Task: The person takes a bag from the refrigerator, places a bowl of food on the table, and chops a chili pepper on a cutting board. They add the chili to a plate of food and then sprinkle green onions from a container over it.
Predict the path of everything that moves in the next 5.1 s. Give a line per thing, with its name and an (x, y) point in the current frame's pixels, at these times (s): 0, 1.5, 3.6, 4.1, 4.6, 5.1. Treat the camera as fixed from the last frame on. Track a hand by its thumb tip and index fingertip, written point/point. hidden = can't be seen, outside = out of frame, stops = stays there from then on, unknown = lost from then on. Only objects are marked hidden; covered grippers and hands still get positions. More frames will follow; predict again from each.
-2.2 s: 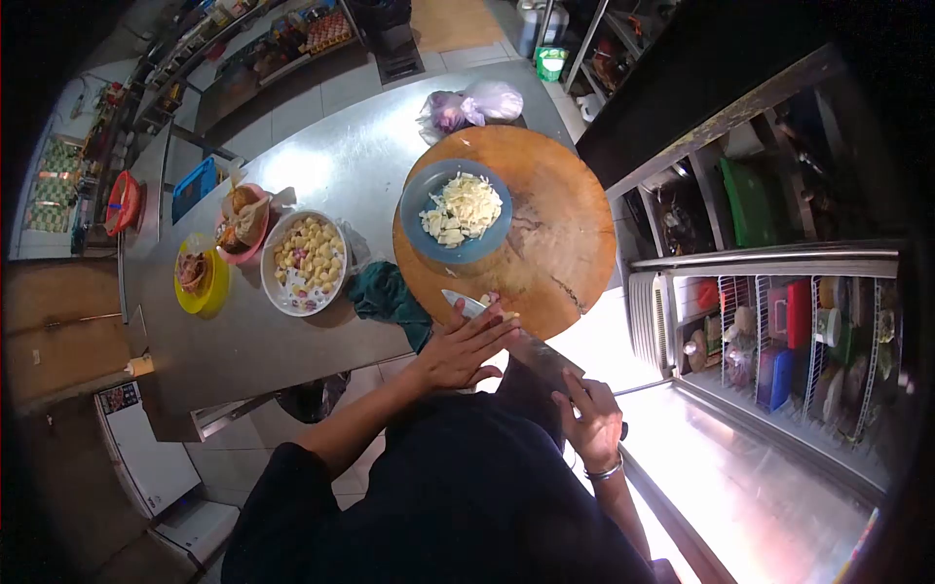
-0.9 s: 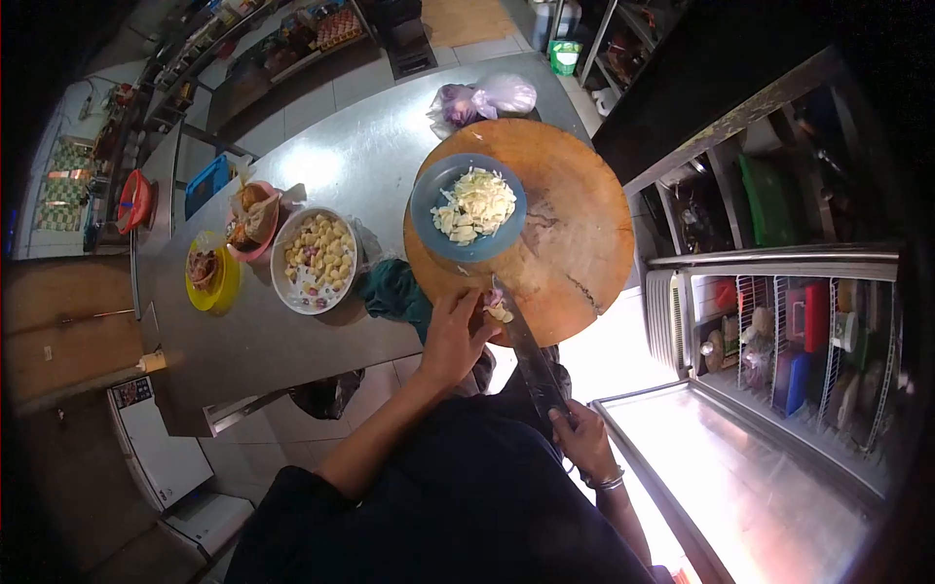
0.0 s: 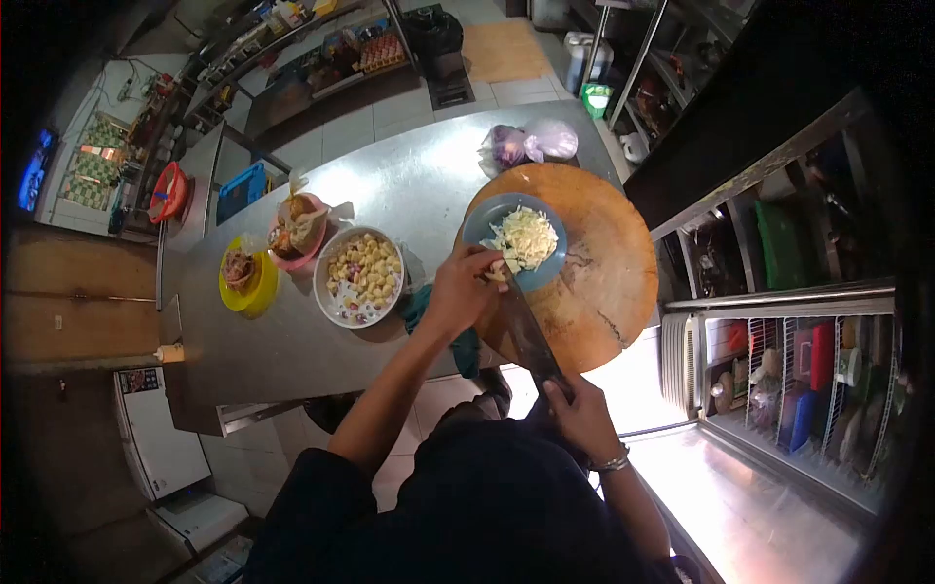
large kitchen knife with black handle: (532, 343) (531, 319) (595, 273) stops
plastic bag of red onions: (527, 146) (527, 146) (690, 379) (765, 349) hidden hidden
crushed garlic and shallot pieces: (497, 272) (499, 247) hidden hidden hidden hidden
left hand: (501, 281)/(500, 250) (490, 230)/(495, 224) (810, 254)/(843, 189) (817, 155)/(809, 95) unknown
right hand: (551, 382)/(558, 381) (536, 365)/(536, 365) (710, 381)/(707, 367) (765, 363)/(758, 350) (784, 334)/(778, 325) (776, 321)/(772, 319)

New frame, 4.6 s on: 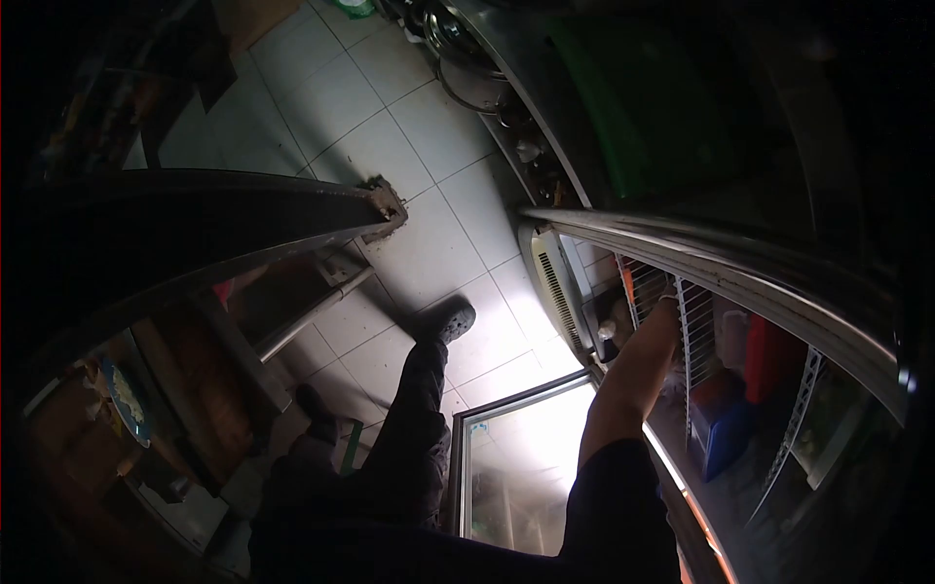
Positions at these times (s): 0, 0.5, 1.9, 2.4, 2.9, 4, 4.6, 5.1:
metal bowl of leafy greens: hidden hidden (813, 506) (819, 532) outside hidden hidden hidden
right hand: (704, 258)/(693, 237) (683, 238)/(678, 228) (855, 500)/(865, 480) (833, 543)/(840, 524) outside unknown

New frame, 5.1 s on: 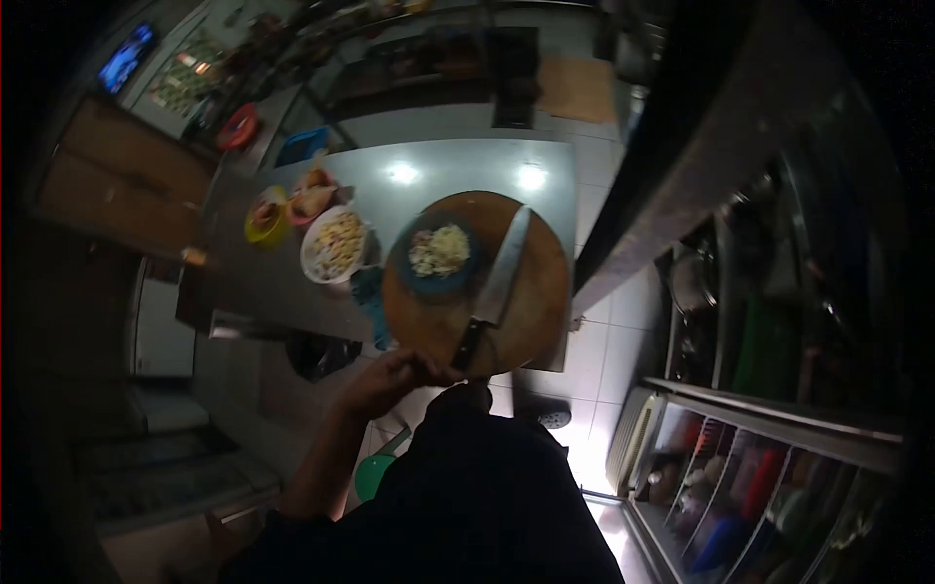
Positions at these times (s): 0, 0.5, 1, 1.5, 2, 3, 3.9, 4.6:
dark green cloth: (370, 299) (370, 299) (372, 290) (350, 303) stops
rectangular plastic container of chilies: hidden hidden hidden (562, 400) (373, 174) (395, 194) (389, 177) (394, 180)
white rectangular lid: hidden hidden hidden (533, 369) (376, 157) (393, 181) (465, 99) (521, 163)
left hand: (407, 367)/(434, 374) (350, 310)/(362, 315) (383, 320)/(372, 278) (333, 320)/(343, 299) (341, 166)/(350, 169) (378, 190)/(376, 192) (347, 179)/(351, 179) (378, 208)/(377, 205)
right hand: (768, 529)/(768, 523) (762, 476)/(762, 471) (754, 519)/(762, 514) (546, 416)/(578, 420) (432, 139)/(447, 140) (451, 165)/(464, 176) (516, 108)/(517, 109) (561, 170)/(582, 178)

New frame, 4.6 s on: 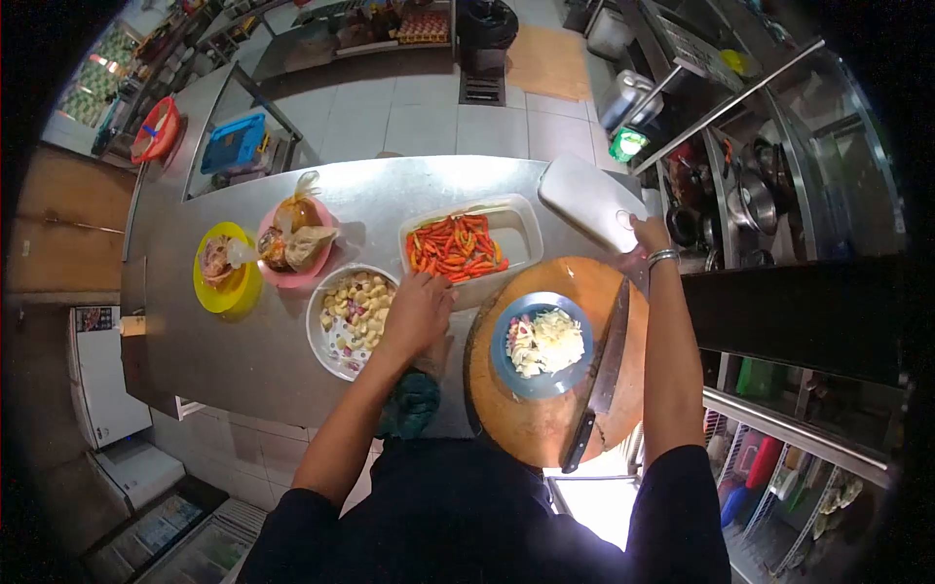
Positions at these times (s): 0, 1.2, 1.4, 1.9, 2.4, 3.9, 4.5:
large kitchen knife with black handle: (603, 383) (590, 467) (544, 460) (618, 467) (567, 445) (551, 429) (552, 433)
left hand: (454, 292)/(448, 283) (448, 242)/(443, 242) (448, 241)/(442, 237) (528, 424)/(533, 417) (540, 433)/(553, 426) (540, 429)/(548, 421) (536, 429)/(540, 422)
right hand: (628, 213)/(643, 220) (578, 506)/(581, 501) (563, 507)/(564, 500) (612, 506)/(611, 503) (588, 491)/(590, 486) (569, 477)/(576, 469) (571, 480)/(577, 473)

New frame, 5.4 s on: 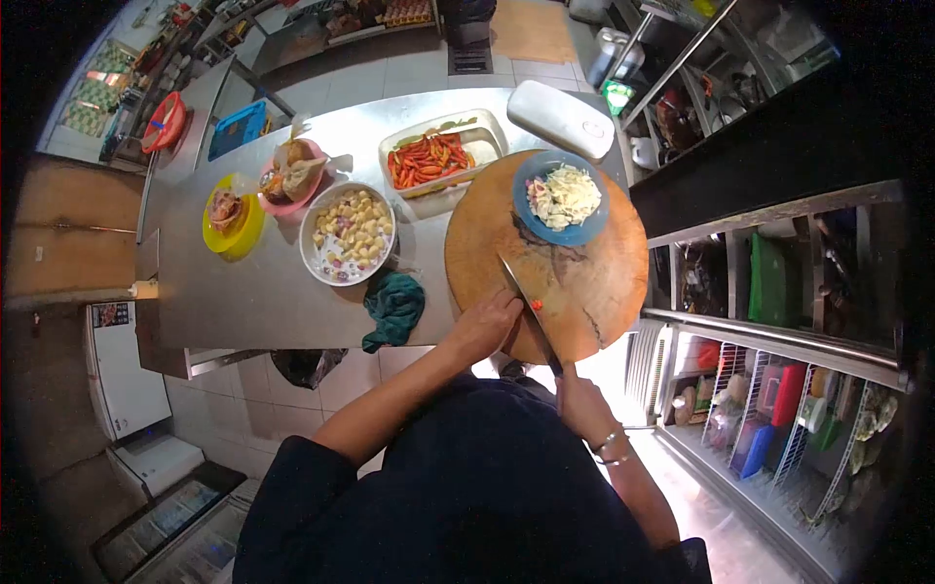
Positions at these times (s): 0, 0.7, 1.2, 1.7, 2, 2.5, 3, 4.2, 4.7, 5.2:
large kitchen knife with black handle: (538, 328) (523, 324) (540, 325) (541, 322) (536, 320) (538, 332) (535, 330) (525, 324) stops
small greenish chili pepper: hidden hidden hidden hidden (501, 301) (521, 301) stops
left hand: (515, 313)/(518, 306) (384, 186)/(380, 184) (390, 152)/(394, 152) (488, 286)/(495, 274) (491, 304)/(494, 294) (512, 312)/(522, 299) (508, 311)/(517, 301) (499, 313)/(508, 301) (404, 190)/(402, 187) (395, 152)/(404, 150)
right hand: (555, 379)/(565, 371) (543, 370)/(552, 365) (549, 366)/(557, 365) (558, 372)/(566, 360) (558, 363)/(566, 358) (561, 376)/(568, 370) (554, 373)/(563, 368) (544, 374)/(555, 368) (535, 368)/(545, 362) (533, 371)/(543, 374)

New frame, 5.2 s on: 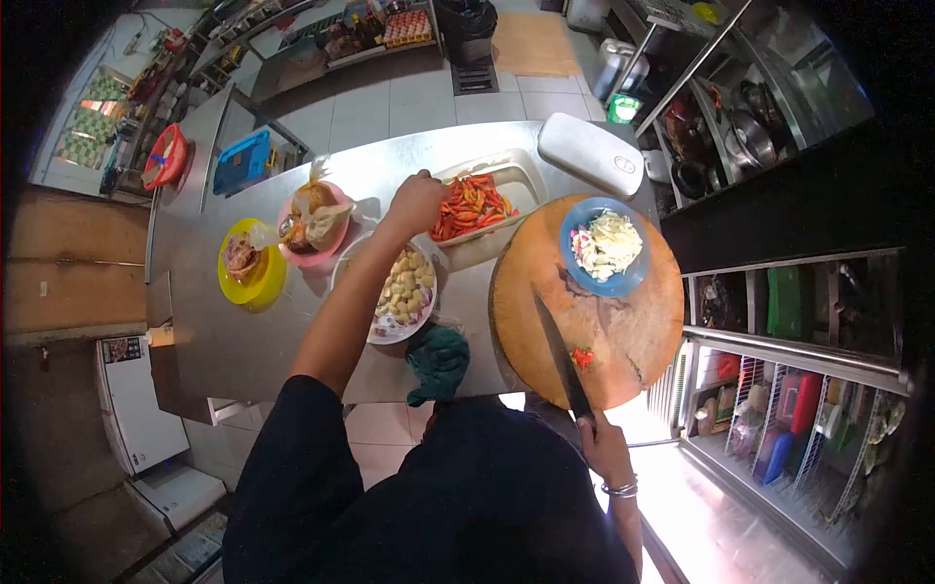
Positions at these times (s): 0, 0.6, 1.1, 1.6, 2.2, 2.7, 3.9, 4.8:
left hand: (430, 200)/(439, 198) (436, 211)/(438, 207) (436, 222)/(435, 219) (432, 213)/(425, 209) (440, 216)/(435, 212) (438, 219)/(432, 212) (486, 242)/(490, 235) (556, 365)/(564, 355)
right hand: (582, 419)/(591, 420) (580, 420)/(587, 405) (583, 419)/(590, 418) (587, 422)/(595, 418) (590, 425)/(596, 421) (595, 425)/(599, 416) stops

